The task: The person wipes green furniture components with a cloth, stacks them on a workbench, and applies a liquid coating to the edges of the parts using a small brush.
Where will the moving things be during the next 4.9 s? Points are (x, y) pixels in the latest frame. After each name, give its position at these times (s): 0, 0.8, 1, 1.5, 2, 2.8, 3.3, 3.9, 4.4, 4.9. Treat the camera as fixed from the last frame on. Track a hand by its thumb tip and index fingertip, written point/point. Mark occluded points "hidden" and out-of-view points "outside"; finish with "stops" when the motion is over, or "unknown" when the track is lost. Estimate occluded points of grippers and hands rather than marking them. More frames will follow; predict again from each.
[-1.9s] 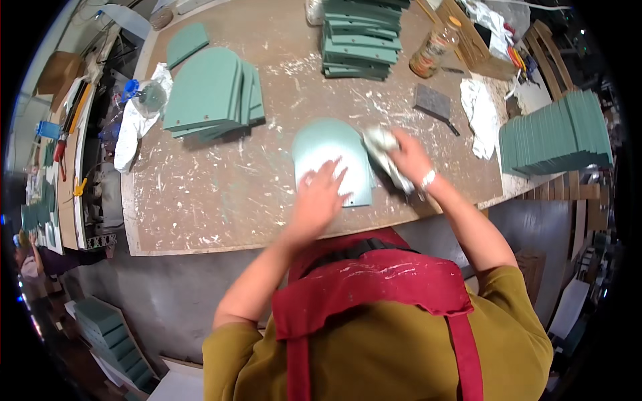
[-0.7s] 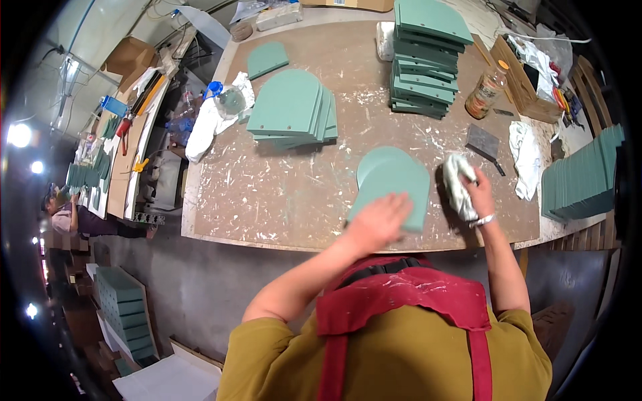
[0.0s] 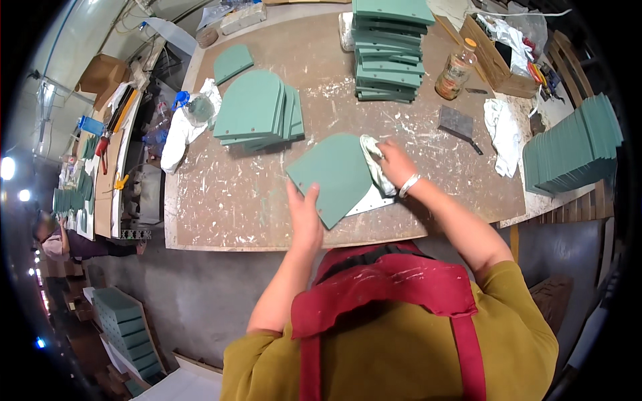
white wiping cloth: (376, 165) (435, 195) (430, 193) (451, 182) (337, 195) (413, 166) (414, 213) (448, 178) (433, 138) (308, 185)
green arched panel: (333, 177) outside outside (401, 3) stops
green arched panel: (369, 202) (369, 202) (369, 202) (375, 168) (353, 166) (357, 170) (364, 179) (359, 190) (349, 190) (355, 177)
left hand: (315, 183)/(301, 169) outside (376, 4)/outside (382, 198)/(396, 175) (404, 212)/(402, 182) (386, 199)/(393, 180) (363, 166)/(358, 143) (373, 232)/(379, 201) (346, 226)/(346, 203) (329, 205)/(321, 188)
right hand: (380, 154)/(374, 143) (437, 198)/(440, 186) (430, 200)/(431, 186) (459, 170)/(453, 167) (353, 213)/(340, 215) (413, 168)/(409, 156) (423, 220)/(414, 210) (448, 165)/(444, 158) (435, 125)/(431, 116) (327, 193)/(307, 183)

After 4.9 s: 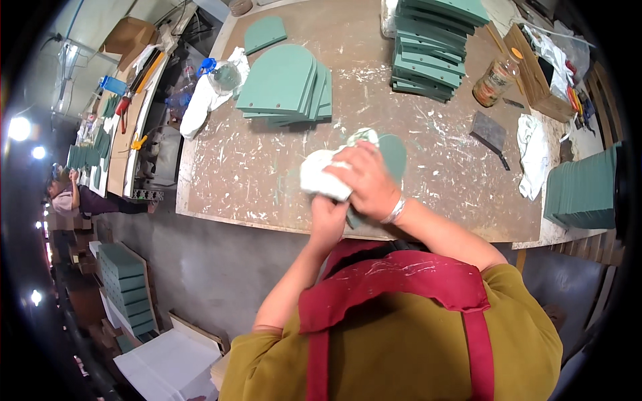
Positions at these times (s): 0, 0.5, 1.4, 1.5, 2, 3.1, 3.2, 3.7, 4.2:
white wiping cloth: (329, 170) (351, 151) (417, 158) (432, 156) (482, 121) (456, 199) (450, 195) (426, 184) (365, 141)
green arched panel: (379, 170) (377, 171) (354, 107) (349, 98) (392, 125) outside stops
left hand: (348, 194)/(342, 175) (357, 184)/(352, 166) (311, 109)/(310, 98) (300, 98)/(309, 89) (341, 121)/(361, 117) outside outside (264, 82)/(254, 87) (245, 72)/(253, 82)
right hand: (348, 182)/(328, 169) (359, 172)/(348, 151) (420, 144)/(412, 132) (435, 150)/(428, 138) (477, 139)/(485, 115) (463, 205)/(462, 186) (456, 200)/(456, 180) (430, 176)/(427, 165) (368, 130)/(365, 126)

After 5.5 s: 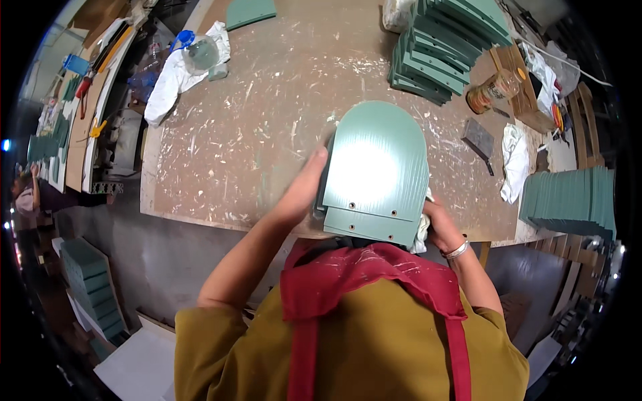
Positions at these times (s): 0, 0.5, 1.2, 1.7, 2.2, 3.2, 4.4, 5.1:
white wiping cloth: (422, 229) (334, 168) (409, 119) (412, 146) (443, 118) (501, 92) (424, 53) (448, 165)
short stack of green arched panels: (371, 180) (385, 186) stops
green arched panel: (376, 160) (377, 156) (377, 156) (377, 156) (380, 162) (426, 118) (303, 106) (268, 100)
left hand: (329, 149)/(329, 142) (416, 227)/(420, 195) (417, 212)/(428, 182) (363, 145)/(346, 104) (359, 147)/(333, 105) (403, 109)/(385, 87) (323, 55)/(387, 62) (234, 84)/(230, 92)
right hand: (416, 201)/(405, 194) (355, 185)/(331, 180) (403, 109)/(397, 97) (417, 153)/(407, 131) (447, 115)/(446, 103) (490, 99)/(506, 69) (414, 68)/(408, 33) (462, 158)/(454, 149)

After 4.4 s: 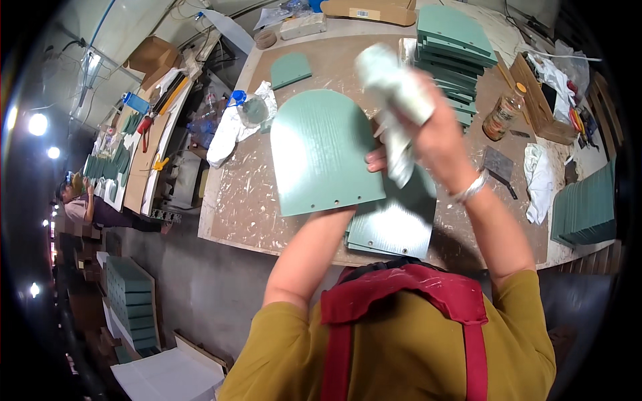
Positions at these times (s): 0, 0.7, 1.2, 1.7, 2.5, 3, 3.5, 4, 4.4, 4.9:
white wiping cloth: (393, 100) (459, 191) (345, 213) (454, 201) (418, 121) (390, 197) (320, 115) (368, 115) (450, 163) (344, 221)
green arched panel: (323, 153) (310, 151) (313, 153) (313, 153) (313, 153) (313, 153) hidden hidden hidden hidden
green arched panel: (398, 213) (398, 213) (398, 213) (394, 209) (377, 209) (271, 126) (317, 152) (315, 160) (305, 152) (304, 152)
left hand: (334, 114)/(384, 110) (281, 138)/(278, 144) (435, 252)/(441, 227) (422, 212)/(420, 187) (395, 161)/(383, 136) (278, 134)/(288, 122) (348, 154)/(363, 159) (319, 146)/(345, 138) (278, 144)/(276, 145) (426, 261)/(432, 229)
right hand: (386, 113)/(380, 87) (469, 182)/(464, 176) (365, 212)/(343, 211) (452, 194)/(446, 190) (436, 137)/(426, 103) (393, 192)/(391, 162) (337, 121)/(313, 98) (373, 110)/(366, 109) (452, 154)/(450, 145) (362, 223)/(345, 223)

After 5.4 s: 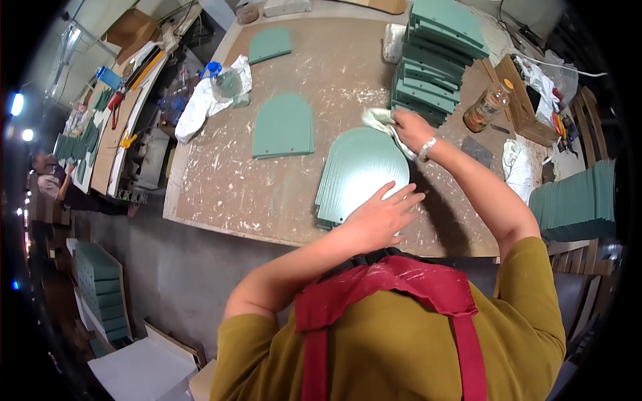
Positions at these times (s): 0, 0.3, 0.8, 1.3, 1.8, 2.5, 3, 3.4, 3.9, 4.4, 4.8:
white wiping cloth: (385, 126) (354, 132) (409, 121) (417, 164) (448, 151) (394, 120) (441, 180) (413, 177) (364, 209) (431, 214) (390, 186)
green arched panel: (364, 178) (364, 178) (355, 180) (358, 178) (335, 157) (283, 150) (355, 125) (363, 164) (378, 168) (375, 165) (366, 163)
left hand: (401, 238)/(417, 214) (398, 238)/(415, 217) (404, 214)/(411, 178) (348, 162)/(332, 134) (299, 127)/(307, 126) (313, 119)/(334, 131) (309, 95)/(317, 105) (338, 140)/(328, 134) (371, 138)/(378, 120) (362, 142)/(364, 120) (349, 213)/(347, 208)
right hand: (388, 126)/(386, 120) (367, 140)/(359, 127) (415, 115)/(415, 111) (424, 173)/(418, 158) (454, 145)/(450, 136) (395, 107)/(392, 103) (452, 169)/(445, 166) (419, 178)/(422, 157) (356, 225)/(356, 214) (434, 199)/(436, 187) (392, 193)/(396, 178)

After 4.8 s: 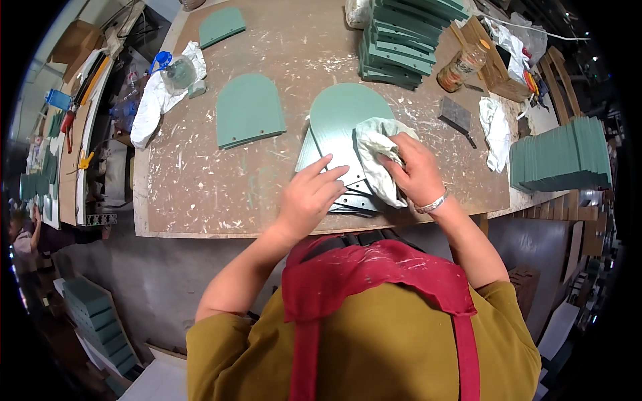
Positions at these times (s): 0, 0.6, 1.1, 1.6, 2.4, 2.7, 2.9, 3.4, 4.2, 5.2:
white wiping cloth: (381, 155) (383, 156) (435, 145) (465, 154) (482, 166) (469, 157) (464, 157) (497, 142) (454, 159) (346, 191)
bottle with orange cap: (462, 66) (462, 66) (462, 66) (462, 66) (474, 128) (454, 106) (450, 107) (472, 75) (462, 70) (462, 70)
left hand: (341, 190)/(339, 185) (338, 189)/(336, 184) (332, 133)/(331, 126) (471, 129)/(464, 128) (455, 131)/(479, 114) (439, 105)/(466, 101) (435, 104)/(462, 102) (469, 90)/(468, 66) (368, 118)/(375, 93) (380, 114)/(382, 91)
right hand: (384, 162)/(386, 146) (385, 158)/(387, 143) (444, 132)/(433, 122) (480, 154)/(466, 140) (490, 159)/(484, 146) (477, 161)/(474, 141) (473, 159)/(470, 140) (513, 145)/(505, 130) (458, 158)/(455, 140) (347, 201)/(345, 195)

